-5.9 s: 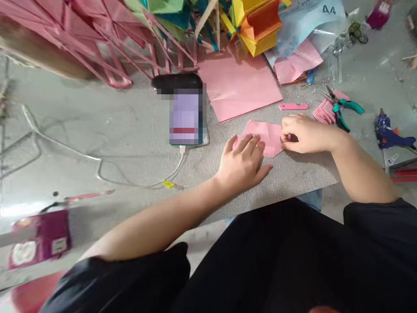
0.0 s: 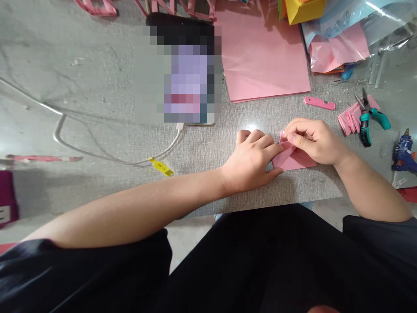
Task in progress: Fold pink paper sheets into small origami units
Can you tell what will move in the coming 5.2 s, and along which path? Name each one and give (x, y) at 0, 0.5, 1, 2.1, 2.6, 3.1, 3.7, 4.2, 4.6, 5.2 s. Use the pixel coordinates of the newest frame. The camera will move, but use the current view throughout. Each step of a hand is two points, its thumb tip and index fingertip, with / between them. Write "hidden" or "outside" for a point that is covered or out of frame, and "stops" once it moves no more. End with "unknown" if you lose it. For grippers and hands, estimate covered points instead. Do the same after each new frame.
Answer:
folded pink origami paper: (291, 155) (289, 153) (282, 151) (291, 154) (287, 153) (287, 153) (288, 149) (291, 151) (290, 148) (292, 148)
left hand: (278, 166)/(282, 150) (277, 163)/(275, 152) (280, 166)/(276, 146) (280, 165)/(282, 150) (280, 163)/(278, 150) (279, 162)/(275, 157) (279, 163)/(275, 159) (278, 162)/(274, 160) (280, 162)/(273, 159) (279, 174)/(269, 174)
right hand: (281, 137)/(285, 147) (286, 144)/(274, 120) (275, 153)/(271, 118) (281, 133)/(284, 146) (283, 140)/(295, 147) (281, 140)/(294, 147) (277, 145)/(288, 136) (276, 125)/(286, 123) (274, 148)/(278, 133) (286, 147)/(285, 131)

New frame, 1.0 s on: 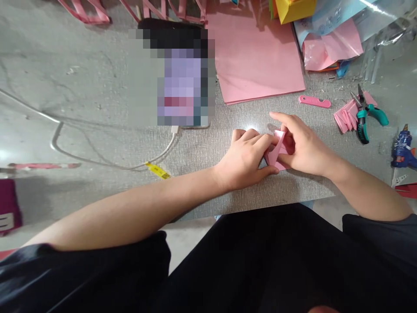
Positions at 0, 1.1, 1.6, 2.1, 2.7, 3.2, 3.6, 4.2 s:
folded pink origami paper: (278, 151) (287, 154) (283, 153) (283, 152) (284, 148) (287, 150) (286, 147) (289, 147)
left hand: (277, 166)/(272, 146) (276, 165)/(278, 149) (277, 163)/(275, 150) (276, 162)/(272, 157) (276, 163)/(271, 159) (275, 162)/(270, 160) (276, 162)/(270, 160) (276, 174)/(267, 175)
right hand: (271, 153)/(265, 118) (274, 133)/(280, 146) (279, 140)/(291, 146) (277, 140)/(290, 147) (274, 145)/(284, 136) (272, 125)/(282, 123) (270, 148)/(274, 133) (283, 147)/(281, 130)

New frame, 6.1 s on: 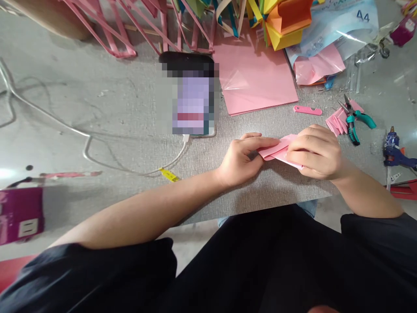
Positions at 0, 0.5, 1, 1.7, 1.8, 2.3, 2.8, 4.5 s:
folded pink origami paper: (282, 150) (283, 148) (281, 152) (286, 153) (286, 153) (285, 158) (285, 161) (287, 141)
left hand: (264, 153)/(280, 144) (267, 153)/(280, 152) (266, 155)/(278, 156) (266, 156)/(288, 150) (266, 157)/(289, 150) (268, 159)/(285, 154) (265, 165)/(275, 163) (264, 140)/(272, 139)
right hand: (291, 151)/(285, 161) (285, 147)/(284, 151) (287, 151)/(282, 154) (282, 152)/(283, 151) (280, 153)/(280, 151) (281, 158)/(279, 155) (284, 162)/(282, 161) unknown

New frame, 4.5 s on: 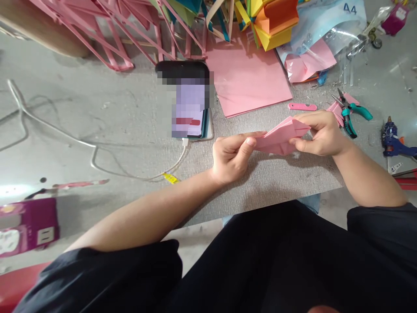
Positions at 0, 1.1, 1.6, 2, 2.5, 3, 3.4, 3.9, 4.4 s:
folded pink origami paper: (281, 137) (274, 136) (271, 129) (272, 133) (273, 135) (272, 137) (272, 136) (271, 133) (273, 140)
left hand: (258, 138)/(267, 137) (265, 147)/(256, 150) (263, 142)/(249, 119) (265, 143)/(250, 132) (265, 143)/(255, 137) (260, 142)/(259, 144) (259, 143)/(259, 147) (268, 145)/(254, 121) (269, 144)/(256, 156)

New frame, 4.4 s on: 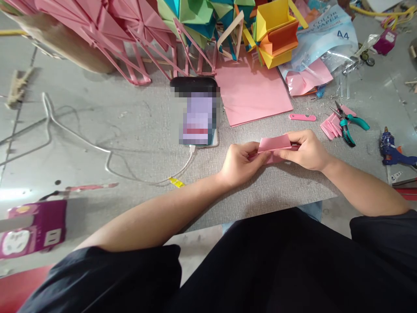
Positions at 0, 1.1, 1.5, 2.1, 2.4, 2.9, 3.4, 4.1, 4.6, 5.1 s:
folded pink origami paper: (274, 148) (274, 138) (268, 143) (271, 145) (271, 154) (276, 153) (277, 153) (275, 154) (273, 157) (273, 152)
left hand: (270, 152)/(258, 163) (271, 160)/(268, 139) (270, 154)/(270, 145) (267, 146)/(263, 148) (262, 146)/(263, 147) (255, 154)/(263, 159) (269, 154)/(271, 152) (268, 154)/(271, 155) (273, 158)/(273, 157) (268, 151)/(263, 151)
right hand: (269, 154)/(274, 153) (275, 154)/(270, 148) (276, 156)/(274, 156) (272, 147)/(276, 146) (279, 145)/(277, 146) (286, 145)/(285, 152) (280, 154)/(277, 145) (274, 153)/(277, 153) (270, 162)/(275, 161) (275, 156)/(278, 155)

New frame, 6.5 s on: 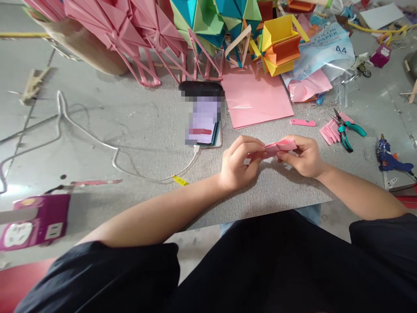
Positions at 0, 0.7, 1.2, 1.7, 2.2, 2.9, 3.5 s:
folded pink origami paper: (275, 149) (275, 151) (275, 151) (273, 165) (269, 163) stops
left hand: (260, 150)/(264, 153) (265, 159)/(271, 158) (272, 162)/(273, 159) (269, 161)/(277, 160) (272, 172)/(282, 158) (270, 165)/(277, 158) (271, 166)/(276, 160)
right hand: (274, 153)/(272, 152) (274, 156)/(273, 152) (280, 158)/(284, 145) (279, 161)/(270, 165) (278, 159)/(278, 161) (276, 162)/(272, 163) (274, 166)/(273, 166)

